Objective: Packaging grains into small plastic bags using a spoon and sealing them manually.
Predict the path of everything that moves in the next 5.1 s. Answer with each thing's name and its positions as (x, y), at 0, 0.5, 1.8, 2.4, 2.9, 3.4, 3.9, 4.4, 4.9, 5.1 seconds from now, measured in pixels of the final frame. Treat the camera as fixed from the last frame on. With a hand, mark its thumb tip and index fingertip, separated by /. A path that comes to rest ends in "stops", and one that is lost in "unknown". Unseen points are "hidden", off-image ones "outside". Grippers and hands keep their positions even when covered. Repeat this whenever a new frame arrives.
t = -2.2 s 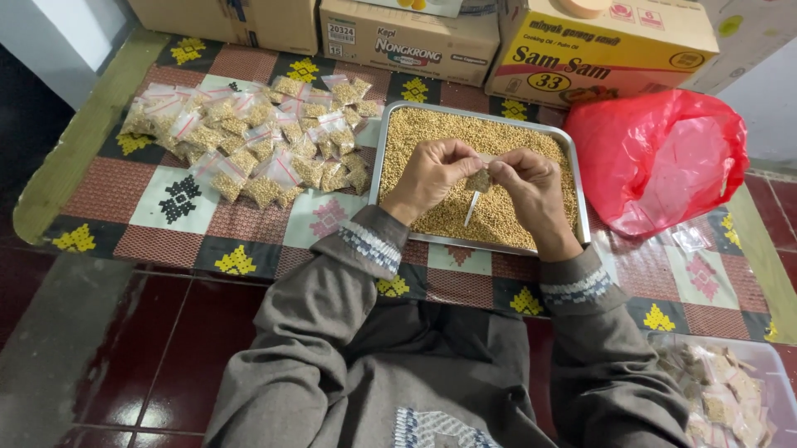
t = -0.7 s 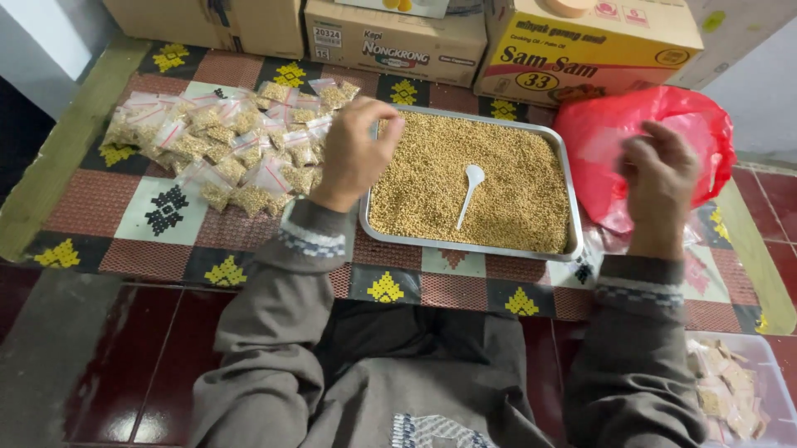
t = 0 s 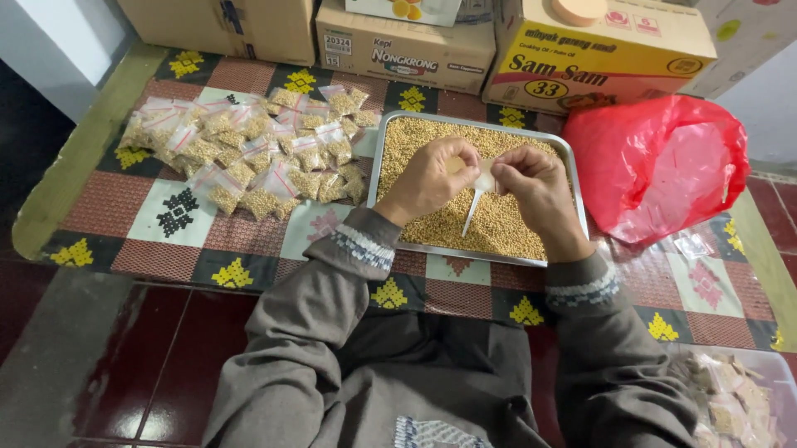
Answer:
white plastic spoon: (474, 203) (474, 203) (474, 203) (474, 203) (474, 210) (528, 170) (510, 178) (515, 161) (513, 164) (510, 170)
small clear zip bag: (482, 174) (474, 170) (477, 180) (463, 179) (453, 164) (448, 166) (450, 172) (452, 177) (450, 172) (449, 170)
left hand: (475, 169)/(473, 175) (483, 164)/(478, 172) (470, 172)/(473, 180) (481, 189)/(475, 157) (465, 175)/(464, 149) (457, 176)/(458, 155) (457, 182)/(455, 162) (460, 188)/(456, 170) (454, 178)/(450, 163) (456, 181)/(449, 162)
right hand: (492, 169)/(495, 162) (485, 178)/(482, 179) (492, 169)/(486, 175) (481, 180)/(467, 171) (483, 213)/(464, 209) (541, 152)/(536, 158) (520, 170)/(518, 166) (548, 148)/(547, 142) (540, 152)/(538, 144) (527, 158)/(524, 155)

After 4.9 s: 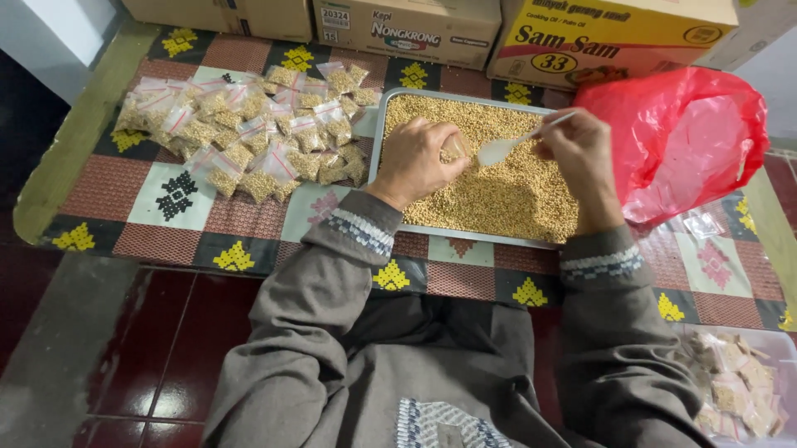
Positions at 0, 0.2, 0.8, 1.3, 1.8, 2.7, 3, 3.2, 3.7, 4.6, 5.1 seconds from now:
white plastic spoon: (519, 138) (515, 145) (519, 123) (490, 182) stops
small clear zip bag: (453, 149) (452, 147) (453, 145) (468, 143) (481, 158) (482, 166) (481, 168) (455, 154) (333, 106) hidden hidden
small clear zip bag: hidden hidden hidden hidden hidden hidden hidden hidden hidden (725, 144) (537, 118)
left hand: (457, 155)/(453, 140) (459, 158)/(452, 139) (459, 153)/(455, 142) (469, 152)/(484, 138) (489, 159)/(487, 147) (486, 150)/(485, 150) (492, 150)/(490, 154) (464, 130)/(465, 137) (351, 99)/(345, 91) (389, 89)/(390, 96) (533, 118)/(526, 136)
right hand: (547, 127)/(545, 119) (533, 133)/(530, 131) (548, 118)/(552, 109) (506, 153)/(500, 129) (500, 155)/(492, 151) (491, 152)/(492, 153) (480, 153)/(479, 152) (509, 147)/(504, 141) (629, 207)/(629, 184) (727, 138)/(725, 152) (547, 99)/(545, 106)

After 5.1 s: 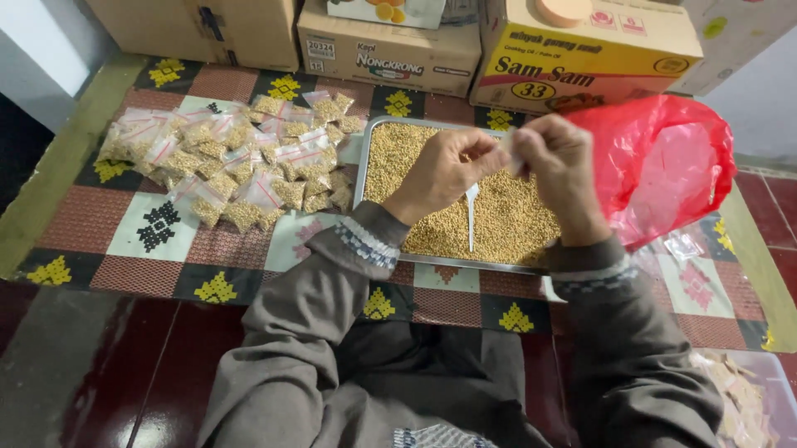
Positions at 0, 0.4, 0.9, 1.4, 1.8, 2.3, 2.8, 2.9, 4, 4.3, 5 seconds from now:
white plastic spoon: (471, 212) (471, 212) (471, 212) (471, 212) (471, 212) (470, 205) (506, 166) (509, 164) (499, 157) (496, 156) (497, 171)
small clear zip bag: (511, 151) (481, 138) (468, 152) (471, 165) (458, 171) (442, 146) (440, 150) (439, 152) (443, 173) (443, 168) (440, 166)
left hand: (505, 152)/(500, 168) (466, 148)/(469, 150) (460, 145)/(456, 173) (468, 158)/(463, 184) (475, 184)/(473, 161) (454, 160)/(456, 135) (450, 163)/(453, 142) (450, 165)/(452, 143) (455, 184)/(451, 173) (451, 181)/(449, 164) (446, 177)/(444, 158)
right hand: (520, 132)/(518, 138) (494, 144)/(495, 147) (491, 162)/(486, 151) (479, 172)/(478, 172) (474, 179)/(471, 179) (479, 221)/(458, 222) (519, 160)/(509, 156) (529, 157)/(521, 149) (521, 150)/(516, 146) (525, 153)/(516, 147) (523, 155)/(514, 153)

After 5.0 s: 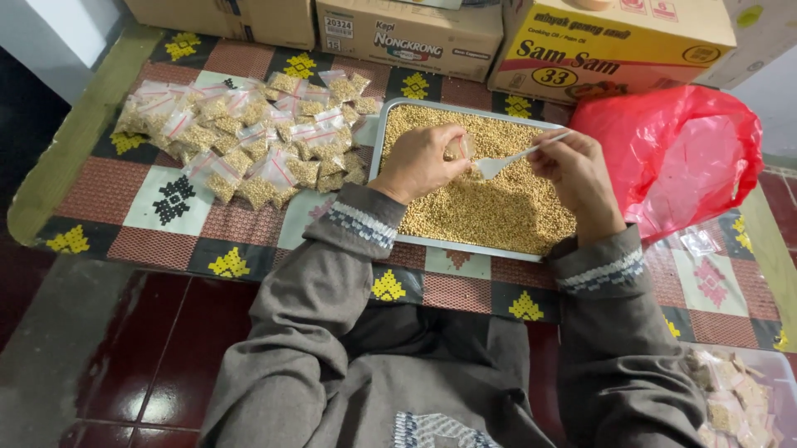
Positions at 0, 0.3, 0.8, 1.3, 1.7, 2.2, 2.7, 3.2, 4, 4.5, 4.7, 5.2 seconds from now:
white plastic spoon: (517, 156) (536, 137) (519, 151) (476, 187) stops
small clear zip bag: (457, 148) (457, 149) (460, 140) (482, 153) (493, 155) (490, 169) (424, 126) hidden hidden hidden hidden hidden
small clear zip bag: hidden hidden hidden hidden hidden hidden hidden hidden (609, 131) (610, 114) (606, 105) (589, 69)
pile of grain-filled zip bags: (247, 136) (247, 136) (247, 136) (247, 136) (247, 136) (247, 136) (247, 136) (247, 136) (242, 129) (241, 117) (241, 110) (253, 98)
left hand: (463, 160)/(461, 140) (461, 162)/(462, 144) (469, 150)/(470, 133) (493, 163)/(486, 148) (488, 152)/(491, 154) (497, 161)/(499, 160) (424, 115)/(433, 117) (304, 111)/(312, 114) (355, 142)/(337, 106) (338, 98)/(318, 72) (346, 91)/(316, 66) (298, 81)/(257, 71)
right hand: (544, 140)/(535, 138) (568, 126)/(561, 122) (529, 153)/(520, 149) (486, 164)/(494, 159) (504, 156)/(503, 155) (501, 159)/(499, 161) (578, 133)/(576, 125) (595, 160)/(595, 143) (612, 150)/(611, 143) (608, 127)/(601, 131) (607, 116)/(603, 112) (592, 75)/(593, 73)

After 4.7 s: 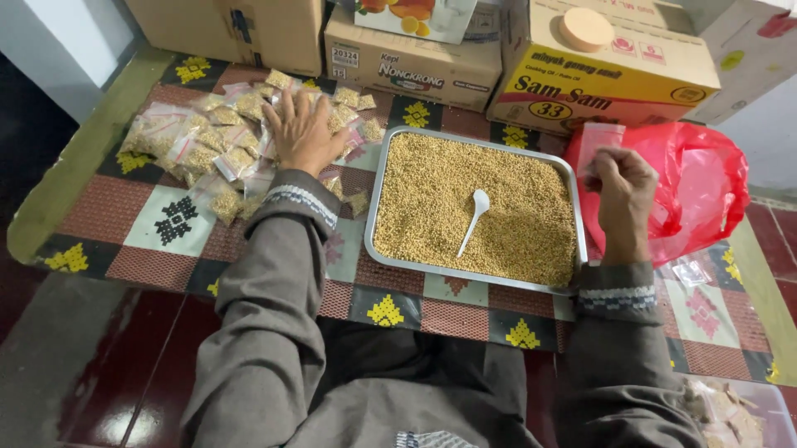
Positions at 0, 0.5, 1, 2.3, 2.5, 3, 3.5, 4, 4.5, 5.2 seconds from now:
small clear zip bag: (599, 147) (582, 115) (511, 100) (520, 129) (517, 130) (512, 140) (508, 149) (508, 151) (511, 142) (473, 137)
pile of grain-filled zip bags: (250, 139) (263, 129) stops
left hand: (352, 123)/(324, 99) (306, 114)/(268, 103) (507, 104)/(501, 111) (519, 111)/(517, 137) (528, 120)/(523, 130) (520, 111)/(508, 146) (517, 114)/(503, 156) (520, 122)/(499, 168) (534, 166)/(530, 146) (487, 148)/(483, 140)
right hand: (600, 157)/(596, 154) (584, 121)/(586, 119) (510, 113)/(514, 110) (541, 131)/(531, 129) (529, 137)/(528, 138) (532, 136)/(524, 133) (518, 160)/(518, 152) (527, 162)/(519, 164) (521, 158)/(518, 158) (483, 222)/(465, 221)

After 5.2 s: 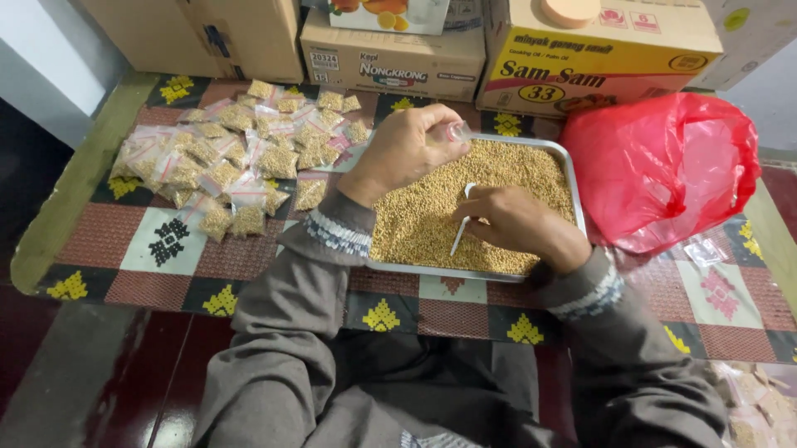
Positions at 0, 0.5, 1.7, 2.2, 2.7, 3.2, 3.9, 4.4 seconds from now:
white plastic spoon: (463, 221) (501, 177) (520, 152) (523, 148) (503, 175) (506, 156) (469, 219) (469, 219)
small clear zip bag: (451, 133) (439, 153) (443, 175) (445, 172) (444, 172) (444, 175) (455, 169) (473, 176)
left hand: (466, 144)/(462, 135) (452, 165)/(449, 152) (457, 189)/(450, 169) (460, 184)/(448, 167) (456, 186)/(448, 165) (465, 189)/(450, 171) (462, 167)/(465, 158) (469, 166)/(464, 166)
right hand: (471, 220)/(453, 220) (501, 181)/(497, 177) (542, 146)/(540, 139) (541, 138)/(538, 131) (516, 167)/(512, 161) (518, 153)/(519, 143) (475, 193)/(481, 168) (486, 171)/(483, 172)

